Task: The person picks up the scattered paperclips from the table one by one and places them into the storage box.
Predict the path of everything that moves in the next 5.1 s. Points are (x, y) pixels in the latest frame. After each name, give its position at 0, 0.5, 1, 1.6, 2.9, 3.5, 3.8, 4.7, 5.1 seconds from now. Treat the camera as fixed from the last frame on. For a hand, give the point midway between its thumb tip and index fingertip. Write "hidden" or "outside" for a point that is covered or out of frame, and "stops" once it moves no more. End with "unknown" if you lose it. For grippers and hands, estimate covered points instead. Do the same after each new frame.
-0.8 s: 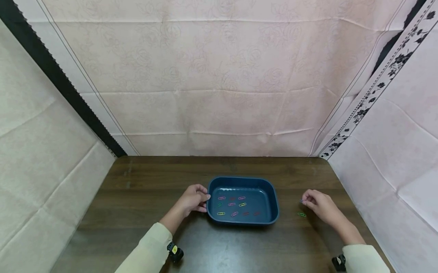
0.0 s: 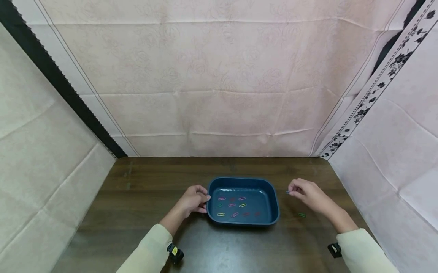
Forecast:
blue paperclip: (287, 193) (277, 192) (269, 193) (259, 196) hidden hidden hidden (255, 205) (255, 205)
right hand: (288, 192) (277, 193) (269, 193) (259, 196) (253, 204) (253, 205) (254, 204) (254, 197) (261, 194)

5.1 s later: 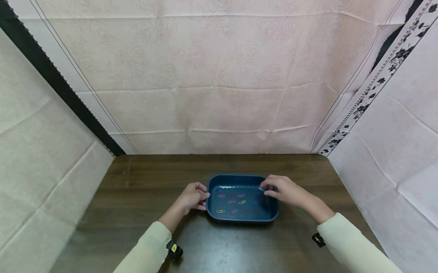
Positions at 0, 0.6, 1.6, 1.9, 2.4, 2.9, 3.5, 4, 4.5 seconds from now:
right hand: (260, 191) (274, 192) (296, 205) (298, 211) (300, 213) (301, 213) (301, 213) (300, 213) (296, 206)

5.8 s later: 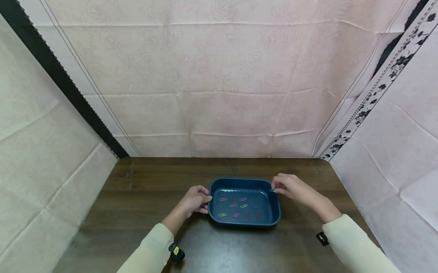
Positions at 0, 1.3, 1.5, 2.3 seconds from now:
green paperclip: (272, 190) (254, 196) (253, 198) hidden
right hand: (272, 190) (253, 196) stops

